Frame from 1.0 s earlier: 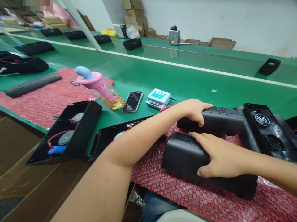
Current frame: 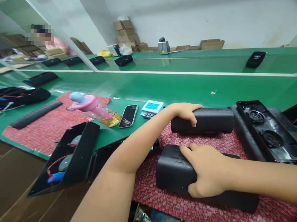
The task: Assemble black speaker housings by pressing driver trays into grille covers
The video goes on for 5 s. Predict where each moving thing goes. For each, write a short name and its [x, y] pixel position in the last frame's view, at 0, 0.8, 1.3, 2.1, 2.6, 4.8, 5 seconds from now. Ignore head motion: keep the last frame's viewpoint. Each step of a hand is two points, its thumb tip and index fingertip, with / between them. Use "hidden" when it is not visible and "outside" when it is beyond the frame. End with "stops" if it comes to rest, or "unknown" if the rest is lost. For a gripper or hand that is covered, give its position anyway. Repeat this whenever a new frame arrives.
assembled black speaker housing: [203, 120] [203, 121] [204, 121] [206, 122] [207, 122] [208, 118] [207, 117]
left hand: [195, 126]/[204, 107] [199, 127]/[203, 108] [205, 127]/[203, 111] [210, 126]/[202, 111] [210, 126]/[203, 112] [209, 118]/[203, 110] [209, 119]/[202, 111]
right hand: [189, 192]/[182, 156] [188, 188]/[184, 158] [188, 189]/[183, 158] [189, 187]/[183, 158] [188, 186]/[183, 156] [194, 199]/[178, 160] [195, 197]/[179, 160]

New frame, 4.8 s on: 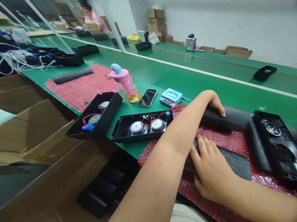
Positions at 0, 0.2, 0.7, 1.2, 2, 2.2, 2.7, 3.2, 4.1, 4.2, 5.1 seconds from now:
assembled black speaker housing: [223, 117] [222, 116] [222, 117] [220, 123] [242, 21] [217, 54] [208, 76] [217, 83] stops
assembled black speaker housing: [216, 162] [216, 160] [215, 162] [208, 164] outside outside [268, 93] [280, 91] outside stops
black tray with two speaker drivers: [96, 115] [96, 115] [96, 115] [96, 115] [96, 115] [96, 115] [96, 115] [96, 115] hidden hidden [140, 123]
black tray with two speaker drivers: [143, 126] [143, 126] [143, 126] [143, 126] [143, 126] [143, 126] [143, 126] [143, 126] [153, 136] [170, 142] [216, 142]
left hand: [224, 117]/[218, 110] [224, 117]/[217, 110] [225, 119]/[218, 112] [211, 130]/[223, 110] [221, 64]/[217, 24] [215, 67]/[200, 50] [206, 76]/[199, 72] [195, 73]/[193, 70] unknown
right hand: [195, 179]/[188, 144] [196, 177]/[188, 144] [205, 182]/[188, 146] [209, 180]/[195, 139] outside [275, 74]/outside [258, 93]/[263, 93] [255, 89]/[259, 88] [156, 141]/[161, 139] [171, 146]/[175, 146] [222, 128]/[220, 133]

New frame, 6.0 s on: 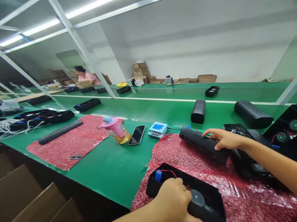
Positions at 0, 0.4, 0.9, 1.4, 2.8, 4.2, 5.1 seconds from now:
black tray with two speaker drivers: [186, 194] [193, 184] [193, 189] [194, 188] [193, 183] [201, 190] [201, 171]
black tray with two speaker drivers: [204, 144] [205, 142] [205, 143] [205, 141] [202, 145] [198, 144] [197, 142]
left hand: outside/[183, 204] [213, 188]/[191, 176] [213, 190]/[192, 179] [213, 191]/[193, 180] [211, 190]/[191, 182] [180, 177]/[180, 170] [183, 170]/[181, 170]
right hand: [218, 150]/[202, 137] [198, 135]/[201, 134] [194, 134]/[197, 133] [189, 128]/[197, 133] [182, 145]/[194, 143] [191, 140]/[195, 140] [189, 138]/[192, 136]

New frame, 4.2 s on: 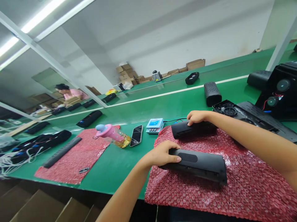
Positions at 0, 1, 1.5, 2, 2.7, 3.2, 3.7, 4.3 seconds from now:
left hand: [180, 160]/[179, 155] [181, 154]/[180, 155] stops
right hand: [186, 126]/[190, 125] [184, 125]/[187, 122] [183, 125]/[187, 122] [184, 124]/[187, 122] [184, 124]/[187, 122] [183, 124]/[186, 122] [182, 113]/[186, 122] [193, 137]/[193, 135]

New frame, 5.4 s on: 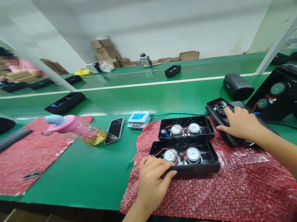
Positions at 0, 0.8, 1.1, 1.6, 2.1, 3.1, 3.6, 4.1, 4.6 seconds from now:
black tray with two speaker drivers: [184, 157] [189, 168] [188, 168] [188, 166] [187, 167] [183, 166] stops
black tray with two speaker drivers: [187, 129] [187, 129] [187, 129] [187, 129] [187, 129] [186, 138] [185, 139] [185, 139] hidden
black grille cover: [227, 120] [186, 122] [186, 125] [190, 126] [190, 125] [187, 127] [199, 125] stops
black grille cover: hidden hidden hidden hidden hidden [224, 133] [224, 133] [224, 133] [225, 111]
black grille cover: [253, 126] [253, 126] [253, 126] [253, 126] [253, 126] [253, 126] [229, 120] [250, 127] outside
left hand: [173, 169]/[175, 169] [160, 184]/[164, 179] [157, 186]/[159, 174] [158, 188]/[159, 174] [157, 189]/[158, 175] [159, 138]/[158, 125] [155, 134]/[156, 124] [157, 137]/[157, 127] [171, 140]/[169, 124]
right hand: [216, 126]/[224, 114] [186, 116]/[179, 112] [184, 132]/[179, 116] [194, 140]/[183, 116] [192, 141]/[182, 116] [197, 107]/[193, 108] [220, 120]/[225, 104] [226, 120]/[225, 112] [237, 102]/[239, 85]

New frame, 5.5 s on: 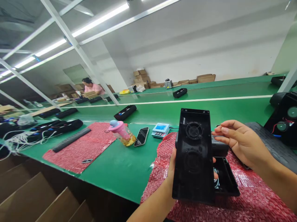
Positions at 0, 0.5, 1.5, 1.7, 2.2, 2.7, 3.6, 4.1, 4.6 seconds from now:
black tray with two speaker drivers: [218, 178] [218, 178] [194, 181] [196, 184] [188, 184] [190, 181] hidden hidden hidden
black grille cover: [217, 147] [217, 147] [217, 147] [217, 147] [217, 147] [217, 147] [199, 139] [201, 140] [202, 142]
black grille cover: [194, 155] [211, 145] [202, 167] [198, 175] [192, 174] [193, 172] [200, 171] stops
left hand: [177, 146]/[209, 152] [200, 174]/[184, 130] [181, 193]/[168, 167] [178, 199]/[169, 161] [179, 195]/[169, 160] [178, 196]/[169, 163] [195, 143]/[199, 126] [197, 144]/[199, 127] [197, 144]/[199, 127]

